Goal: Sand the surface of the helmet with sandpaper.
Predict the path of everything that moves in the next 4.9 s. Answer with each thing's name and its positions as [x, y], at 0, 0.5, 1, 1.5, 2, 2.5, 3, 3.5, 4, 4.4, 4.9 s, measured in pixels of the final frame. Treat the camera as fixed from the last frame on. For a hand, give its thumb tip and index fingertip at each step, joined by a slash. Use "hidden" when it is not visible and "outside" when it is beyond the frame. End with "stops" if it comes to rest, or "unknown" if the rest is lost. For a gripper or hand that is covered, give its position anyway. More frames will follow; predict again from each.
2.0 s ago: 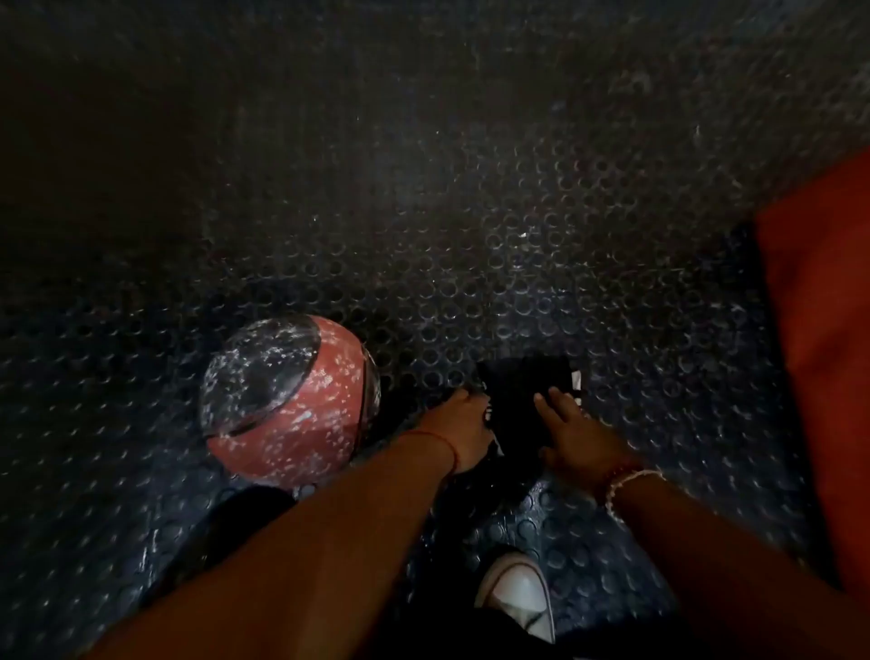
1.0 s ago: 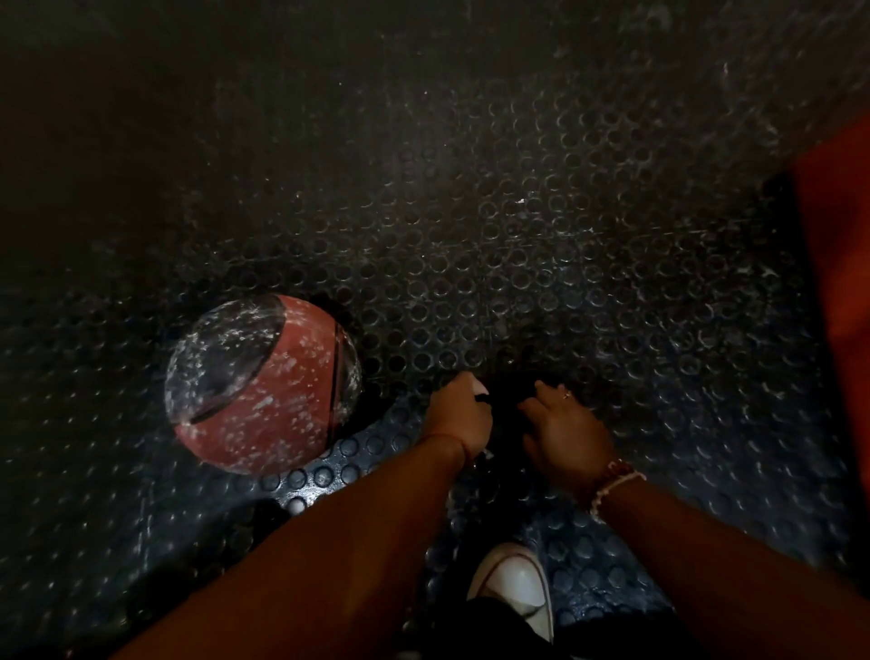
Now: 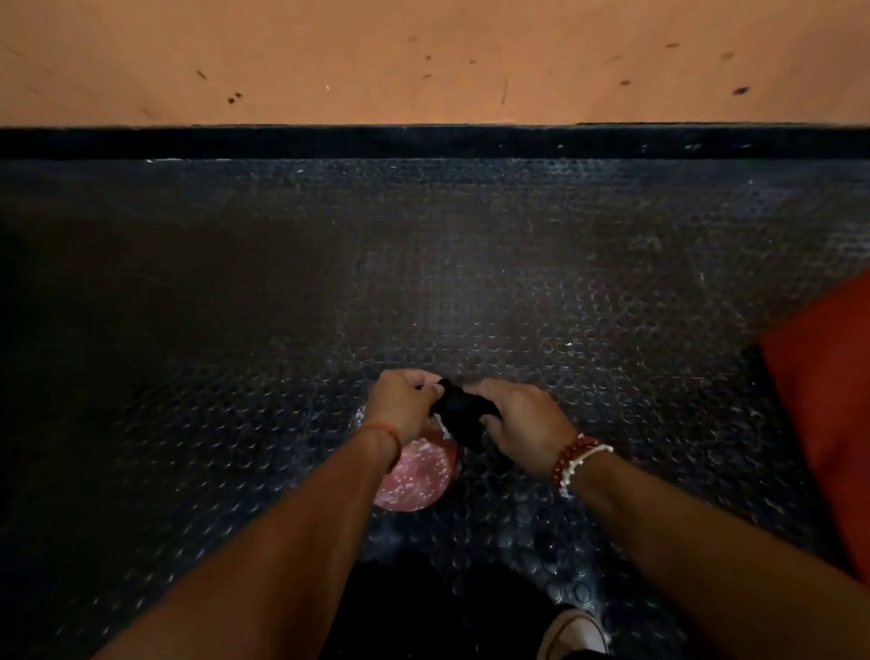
red and black ball: [412, 460] [412, 460] [400, 447] [405, 443] [405, 446] [397, 442] [396, 444] [390, 441] [387, 442] [389, 444] [386, 452]
black cloth with white tag: [464, 414] [429, 425] [420, 416] [432, 409] [436, 417] [446, 426] [432, 416] [414, 415] [406, 417] [443, 444] [426, 439]
left hand: [433, 388]/[442, 390] [408, 395]/[417, 387] [387, 393]/[399, 381] [391, 393]/[401, 380] [392, 402]/[397, 389] [384, 398]/[390, 384] [380, 401]/[386, 386] [369, 399]/[377, 386] [361, 400]/[368, 387] [355, 401]/[364, 390] [371, 404]/[362, 397]
right hand: [485, 418]/[462, 389] [447, 440]/[436, 406] [415, 410]/[428, 392] [437, 396]/[444, 387] [445, 396]/[444, 395] [451, 403]/[442, 409] [439, 388]/[434, 389] [422, 390]/[428, 383] [413, 403]/[433, 390] [437, 410]/[424, 429] [429, 406]/[421, 415]

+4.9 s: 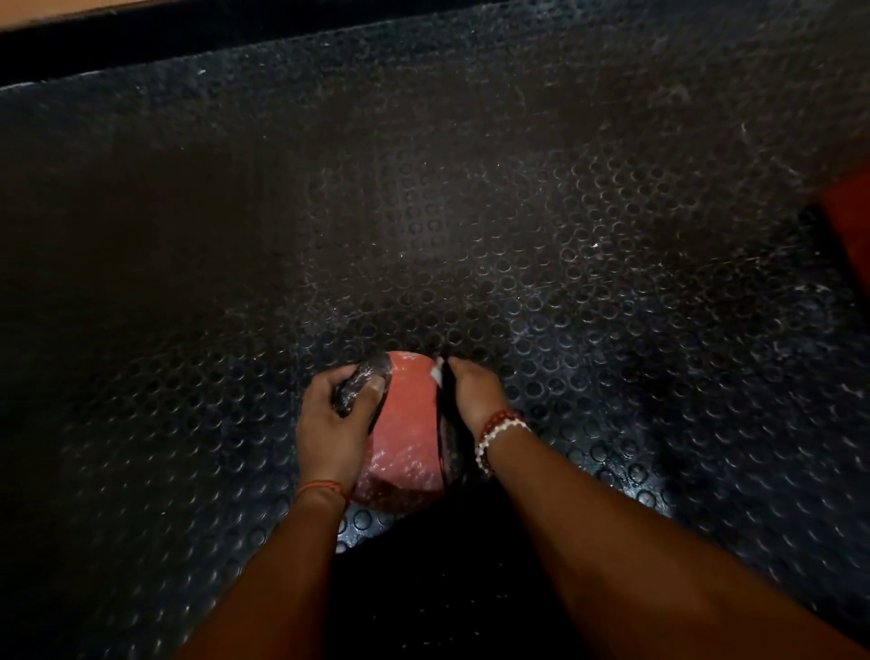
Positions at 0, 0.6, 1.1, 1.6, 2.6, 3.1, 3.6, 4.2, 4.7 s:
red and black ball: [405, 430] [391, 432] [380, 429] [379, 429] [375, 426] [383, 429] stops
black cloth with white tag: [450, 401] [426, 400] [407, 406] [446, 436] [402, 415] [444, 435] [419, 407] [405, 395] [439, 422]
left hand: [374, 379]/[359, 371] [351, 384]/[344, 375] [341, 377]/[336, 363] [334, 379]/[332, 367] [334, 380]/[328, 378] [330, 384]/[323, 381] [331, 387]/[323, 381] [333, 383]/[325, 381] [339, 378]/[327, 377]
right hand: [447, 362]/[438, 372] [431, 359]/[425, 358] [423, 368]/[431, 359] [450, 413]/[451, 408] [401, 409]/[427, 379] [458, 416]/[452, 414] [436, 375]/[440, 363] [408, 384]/[424, 359] [455, 393]/[454, 387]

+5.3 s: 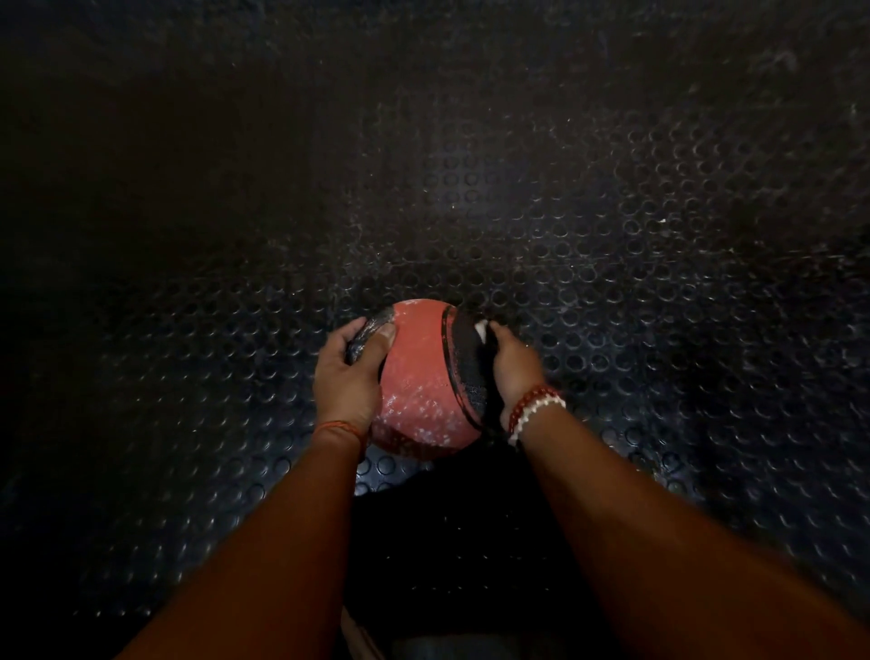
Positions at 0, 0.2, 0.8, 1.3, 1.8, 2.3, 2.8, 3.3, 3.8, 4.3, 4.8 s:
black cloth with white tag: [489, 367] [461, 374] [486, 365] [448, 344] [492, 388] [478, 341] [446, 371] [492, 386] [446, 358] [456, 393] [485, 374]
left hand: [393, 324]/[372, 320] [390, 323]/[373, 320] [393, 327]/[375, 320] [399, 332]/[379, 319] [398, 327]/[381, 316] [389, 335]/[379, 320] [376, 323]/[370, 320] [375, 325]/[364, 321] [371, 331]/[361, 328] [359, 334]/[355, 332] [357, 335]/[357, 332]
right hand: [502, 342]/[496, 329] [483, 348]/[495, 337] [474, 314]/[463, 328] [454, 306]/[461, 304] [495, 360]/[487, 359] [468, 308]/[457, 320] [460, 346]/[483, 329] [501, 378]/[504, 355] [463, 321]/[475, 311] [484, 370]/[493, 369] [485, 344]/[471, 343]

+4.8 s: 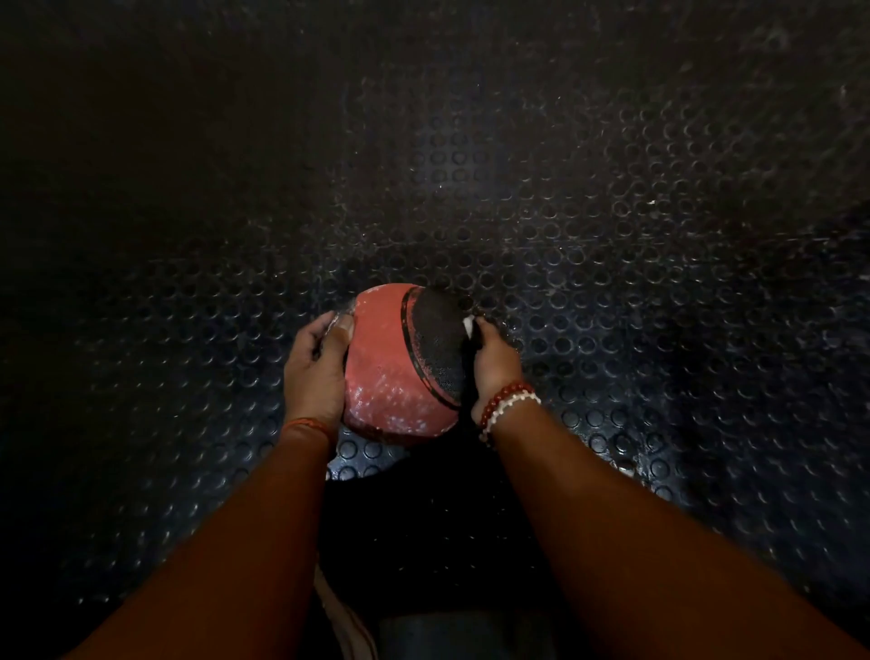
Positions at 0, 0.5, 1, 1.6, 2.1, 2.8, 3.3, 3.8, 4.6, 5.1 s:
red and black ball: [401, 363] [395, 361] [405, 358] [410, 358] [438, 366] [420, 358] [408, 357] [413, 357] [400, 352] [398, 348]
black cloth with white tag: [472, 357] [416, 338] [472, 380] [463, 335] [485, 387] [464, 331] [434, 336] [483, 362] [467, 381] [442, 329]
left hand: [340, 316]/[340, 314] [343, 313]/[341, 309] [344, 310]/[342, 309] [345, 310]/[338, 305] [389, 312]/[391, 307] [393, 304]/[371, 294] [384, 295]/[367, 290] [377, 296]/[365, 294] [341, 298]/[346, 297] [335, 295]/[341, 296]
right hand: [472, 326]/[458, 325] [434, 294]/[447, 281] [483, 361]/[477, 356] [464, 293]/[450, 301] [522, 356]/[509, 361] [475, 291]/[460, 296] [447, 311]/[468, 292] [479, 327]/[455, 338] [474, 348]/[454, 354] [453, 293]/[450, 294]

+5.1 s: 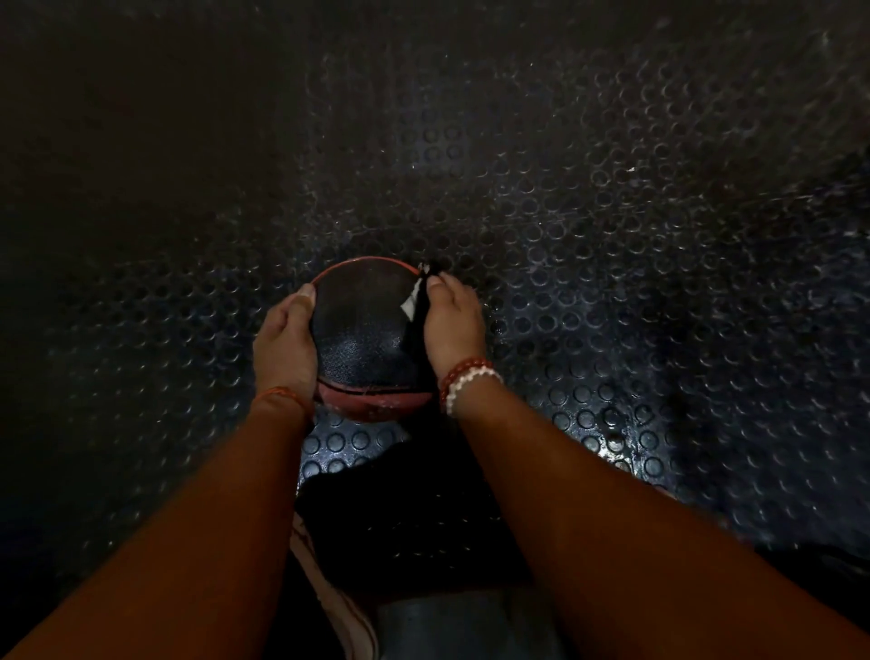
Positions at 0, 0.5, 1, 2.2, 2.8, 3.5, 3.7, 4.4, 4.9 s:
red and black ball: [375, 337] [378, 337] [379, 339] [381, 341] [393, 338] [393, 340] [394, 339] [404, 339] [412, 340]
black cloth with white tag: [419, 316] [409, 375] [440, 311] [384, 282] [445, 295] [416, 278] [433, 302] [437, 286] [403, 281]
left hand: [304, 288]/[312, 288] [304, 287]/[311, 291] [306, 290]/[315, 292] [326, 285]/[335, 294] [328, 286]/[329, 290] [333, 287]/[332, 291] [332, 281]/[335, 285] [334, 290]/[340, 285] [351, 284]/[351, 275]
right hand: [427, 277]/[425, 279] [445, 341]/[451, 348] [439, 286]/[419, 291] [384, 281]/[397, 257] [444, 271]/[443, 278] [417, 251]/[413, 258] [445, 271]/[438, 276] [434, 261]/[423, 280] [404, 249]/[390, 276]

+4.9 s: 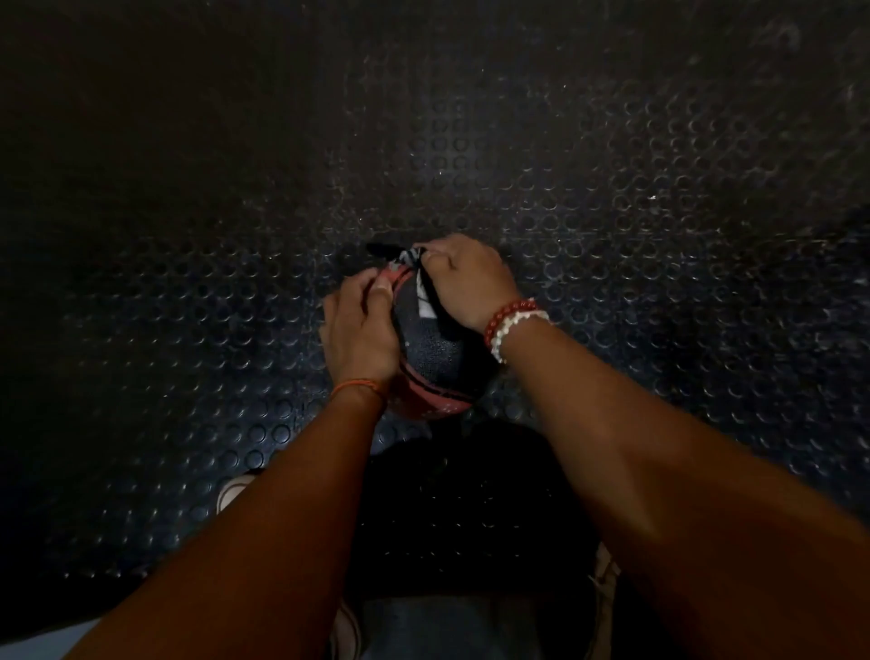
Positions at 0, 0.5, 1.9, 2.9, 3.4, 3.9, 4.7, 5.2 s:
red and black ball: [428, 340] [424, 340] [422, 338] [409, 333] [410, 329] [404, 327] [420, 347] [432, 338]
black cloth with white tag: [426, 282] [438, 298] [471, 313] [444, 323] [467, 369] [458, 310] [455, 336] [497, 360]
left hand: [376, 279]/[374, 271] [381, 277]/[381, 268] [356, 283]/[359, 276] [356, 277]/[357, 292] [355, 272]/[356, 291] [341, 274]/[350, 294] [396, 288]/[379, 276] [385, 272]/[375, 279]
right hand: [431, 251]/[414, 275] [449, 276]/[440, 260] [488, 296]/[485, 291] [459, 303]/[480, 284] [475, 340]/[455, 344] [468, 280]/[459, 276] [464, 321]/[477, 288] [505, 317]/[478, 329]

